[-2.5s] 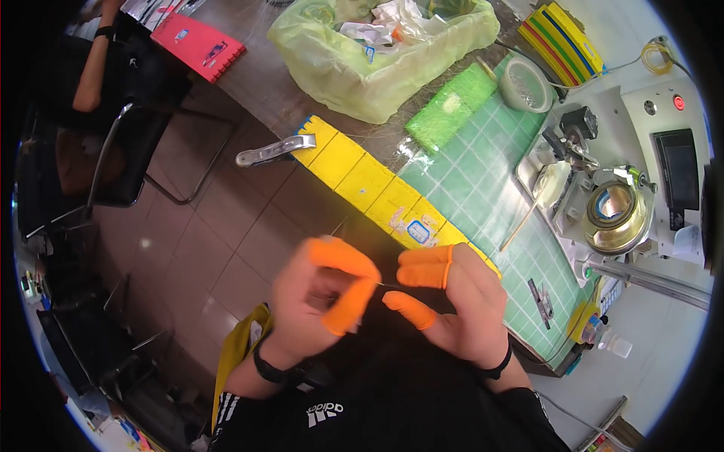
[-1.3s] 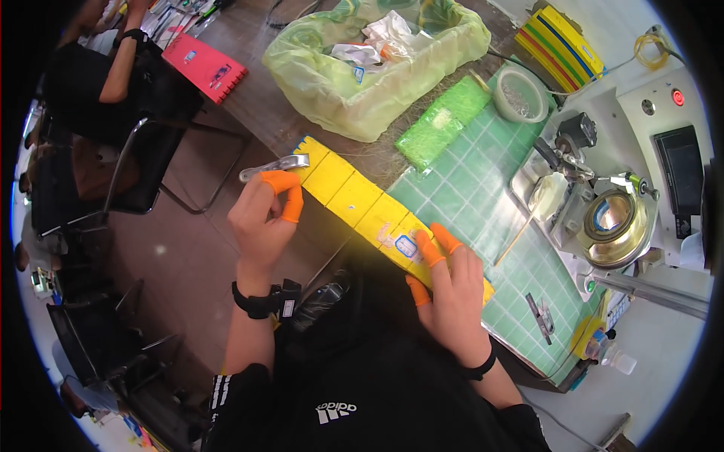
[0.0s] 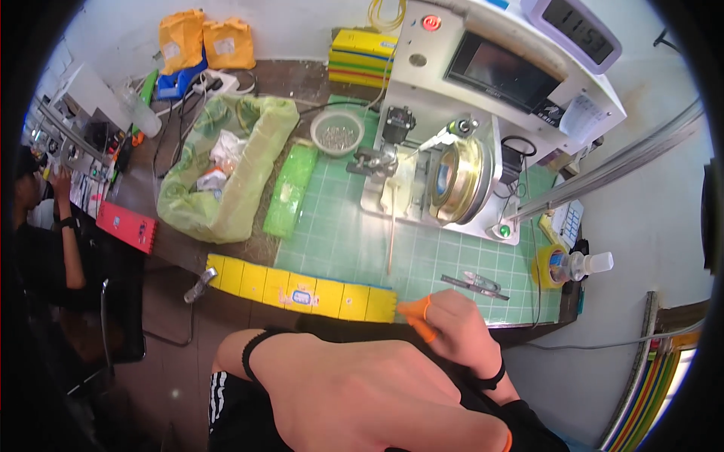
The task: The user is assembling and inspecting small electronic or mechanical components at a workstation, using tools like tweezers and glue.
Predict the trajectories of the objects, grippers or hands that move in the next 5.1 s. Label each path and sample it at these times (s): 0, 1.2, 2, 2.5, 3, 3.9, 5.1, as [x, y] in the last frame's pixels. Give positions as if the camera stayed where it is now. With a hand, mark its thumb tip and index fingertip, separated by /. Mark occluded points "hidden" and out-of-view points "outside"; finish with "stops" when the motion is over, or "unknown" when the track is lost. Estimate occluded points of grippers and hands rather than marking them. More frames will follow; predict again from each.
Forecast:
left hand: outside/[460, 450] [342, 146]/[341, 143] [340, 141]/[343, 138] [347, 137]/[348, 135] [344, 137]/[346, 134] [345, 139]/[351, 135] [381, 308]/[378, 296]
right hand: [411, 321]/[406, 310] [428, 319]/[428, 323] [429, 300]/[434, 314] [428, 301]/[432, 313] [428, 301]/[430, 313] [428, 301]/[428, 313] [407, 309]/[397, 306]

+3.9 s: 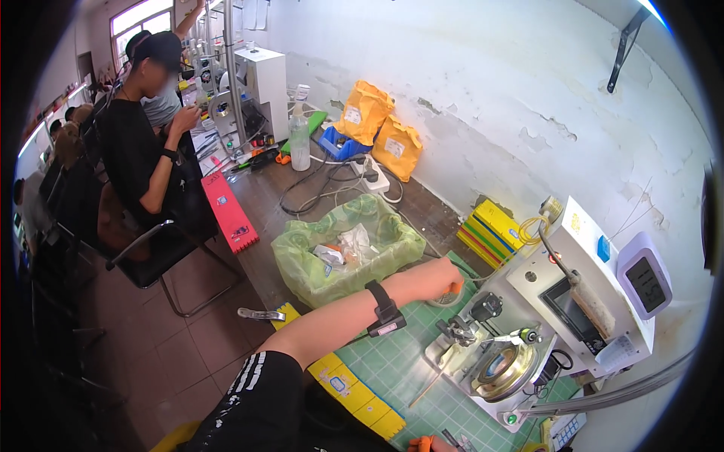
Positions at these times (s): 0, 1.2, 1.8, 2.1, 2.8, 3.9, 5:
left hand: [444, 290]/[451, 289] [392, 424]/[395, 414] [395, 423]/[400, 413] [396, 426]/[397, 419] [391, 422]/[399, 416] [401, 424]/[414, 419] [400, 414]/[401, 405]
right hand: [422, 439]/[414, 447] [410, 435]/[407, 429] [417, 416]/[421, 420] [414, 418]/[418, 422] [411, 417]/[410, 416] [418, 418]/[407, 417] [413, 408]/[416, 407]

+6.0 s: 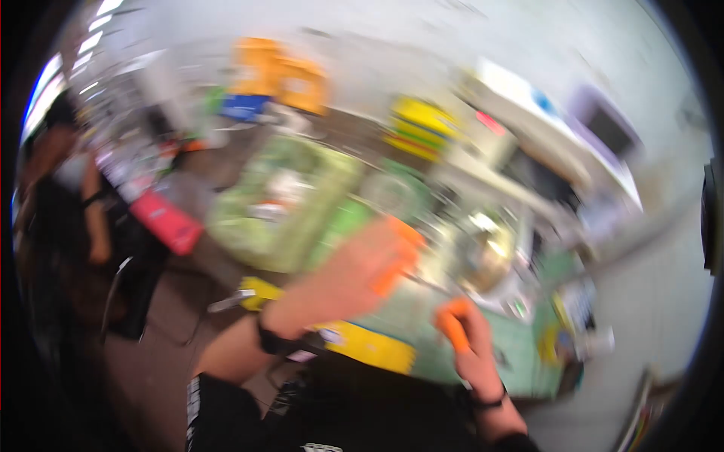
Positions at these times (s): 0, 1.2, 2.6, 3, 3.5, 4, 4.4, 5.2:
left hand: [410, 266]/[411, 259] [433, 241]/[444, 230] [444, 259]/[440, 252] [420, 258]/[433, 250] [422, 257]/[432, 250] [438, 258]/[445, 247] [404, 259]/[409, 246] [449, 385]/[455, 371]
right hand: [444, 317]/[442, 318] [448, 250]/[451, 244] [462, 253]/[473, 235] [448, 248]/[453, 238] [451, 251]/[452, 245] [475, 253]/[466, 239] [467, 247]/[465, 235] [452, 393]/[440, 375]

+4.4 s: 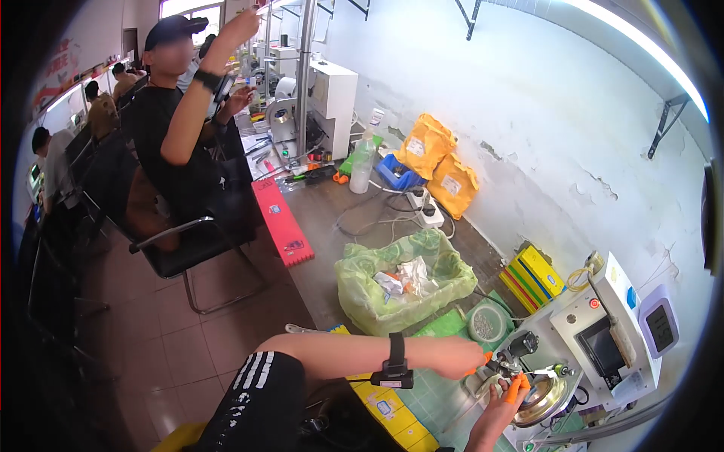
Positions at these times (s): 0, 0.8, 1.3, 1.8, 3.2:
left hand: [463, 373]/[471, 365] outside outside [438, 444]/[454, 440] [421, 443]/[430, 443]
right hand: [517, 383]/[519, 373] outside outside [630, 432]/[619, 446] outside

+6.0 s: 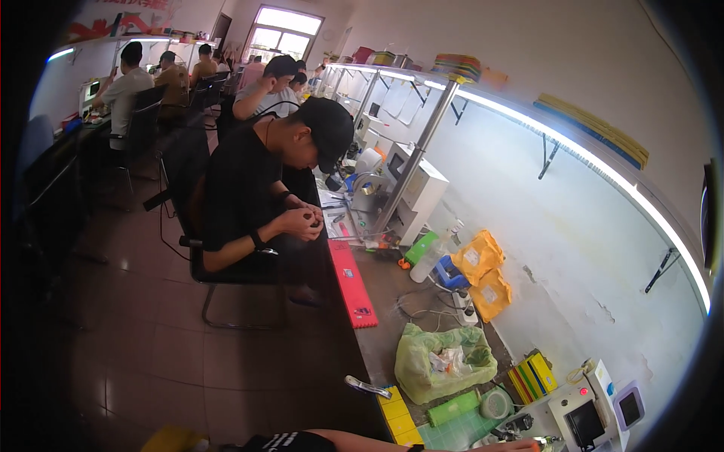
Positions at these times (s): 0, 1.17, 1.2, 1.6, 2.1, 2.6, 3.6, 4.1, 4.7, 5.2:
left hand: outside outside outside outside outside [514, 433]/[525, 427] [493, 415]/[506, 413] [490, 419]/[498, 414] [479, 405]/[490, 395] [478, 405]/[489, 396]

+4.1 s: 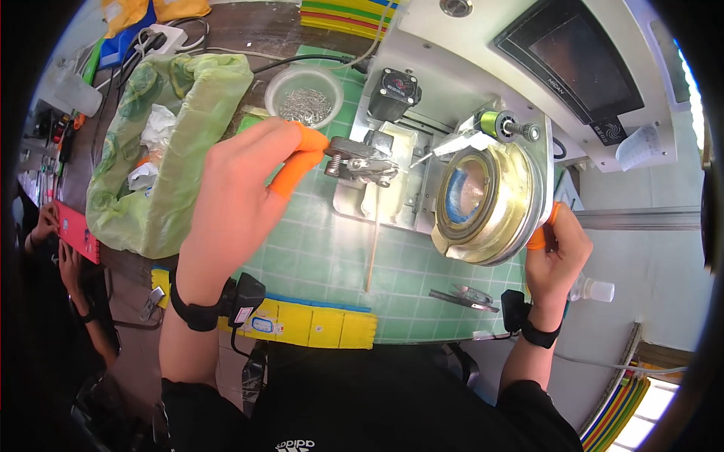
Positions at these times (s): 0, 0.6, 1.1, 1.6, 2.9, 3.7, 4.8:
left hand: [308, 163]/[312, 140] [268, 147]/[267, 110] [258, 155]/[261, 118] [374, 126]/[379, 135] [396, 159]/[404, 145] [338, 269]/[354, 240] [378, 310]/[382, 303]
right hand: [526, 219]/[536, 213] [572, 249]/[579, 245] [538, 245]/[546, 246] [452, 424]/[449, 385] [405, 143]/[400, 121] [397, 149]/[389, 144] [394, 281]/[385, 265]

